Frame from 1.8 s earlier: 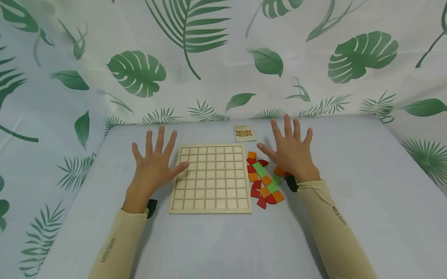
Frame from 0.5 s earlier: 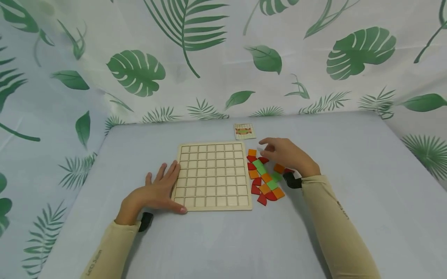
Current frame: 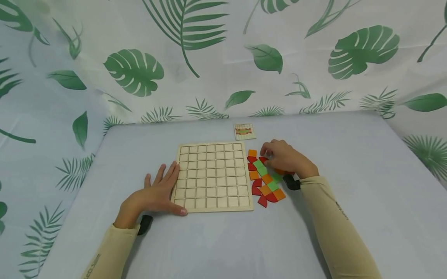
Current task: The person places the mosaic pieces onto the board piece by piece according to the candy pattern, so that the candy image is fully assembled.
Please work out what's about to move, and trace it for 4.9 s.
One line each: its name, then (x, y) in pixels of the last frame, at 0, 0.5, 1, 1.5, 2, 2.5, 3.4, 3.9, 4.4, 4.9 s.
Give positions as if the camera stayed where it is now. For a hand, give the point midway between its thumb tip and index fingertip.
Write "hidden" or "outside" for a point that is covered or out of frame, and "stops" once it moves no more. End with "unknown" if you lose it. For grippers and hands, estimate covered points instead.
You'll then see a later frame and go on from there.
red quarter-circle tile: (263, 160) (264, 157) (245, 148) (211, 147) (186, 152) (181, 159) (181, 163) stops
right hand: (270, 161) (270, 159) (252, 148) (222, 148) (196, 152) (190, 158) (192, 161) (193, 162) (196, 157) (213, 148)

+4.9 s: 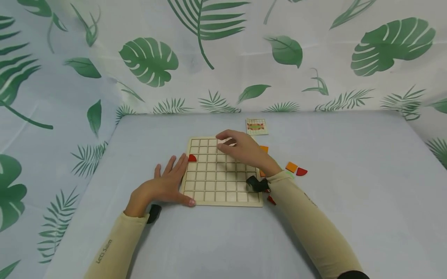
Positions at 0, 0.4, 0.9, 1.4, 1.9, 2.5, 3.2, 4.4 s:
orange square tile: (264, 149) (264, 149) (264, 149) (264, 149) (264, 148) (263, 148) (242, 148) (199, 162)
right hand: (225, 143) (239, 136) (261, 137) (268, 145) (271, 149) (272, 147) (252, 146) (210, 161)

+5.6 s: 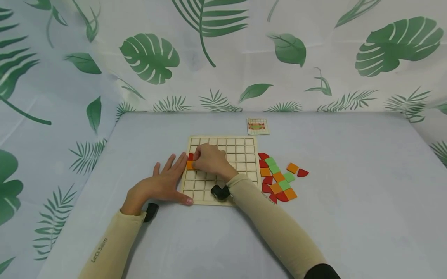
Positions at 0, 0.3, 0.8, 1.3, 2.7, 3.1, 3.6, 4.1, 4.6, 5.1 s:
red quarter-circle tile: (263, 156) (263, 156) (263, 156) (263, 156) (263, 156) (263, 156) (262, 153) (246, 151) (223, 158) (205, 167)
right hand: (203, 164) (204, 163) (205, 162) (223, 156) (270, 157) (270, 156) (270, 153) (257, 153) (234, 160) (216, 168)

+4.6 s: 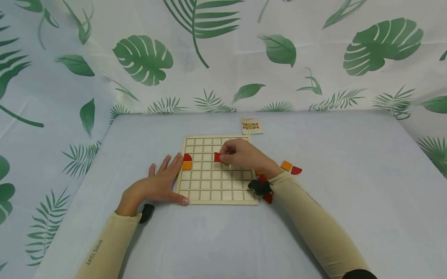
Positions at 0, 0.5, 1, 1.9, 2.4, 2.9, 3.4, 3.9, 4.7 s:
red quarter-circle tile: (218, 157) (200, 166) (188, 166) (188, 171) (185, 174) stops
right hand: (228, 159) (211, 167) (200, 167) (199, 168) (196, 170) (196, 171) (196, 170) (216, 169) (259, 155)

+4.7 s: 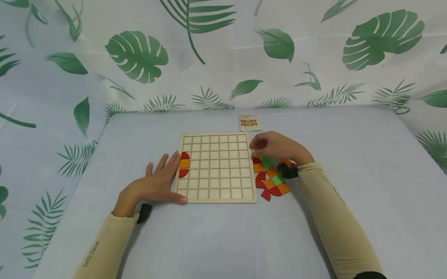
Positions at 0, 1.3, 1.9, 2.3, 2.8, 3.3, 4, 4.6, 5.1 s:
red quarter-circle tile: (256, 160) (256, 160) (256, 160) (255, 160) (253, 157) (242, 153) (241, 153) (236, 153) (225, 156)
right hand: (258, 152) (263, 160) (263, 160) (264, 163) (259, 155) (250, 146) (248, 154) (240, 150) (231, 155)

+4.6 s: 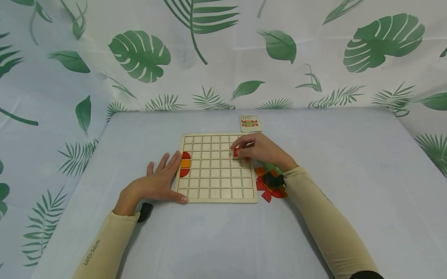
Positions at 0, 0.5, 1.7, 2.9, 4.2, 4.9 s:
red quarter-circle tile: (237, 153) (226, 156) (196, 152) stops
right hand: (241, 150) (233, 155) (203, 149) (209, 156) (267, 153) (269, 158)

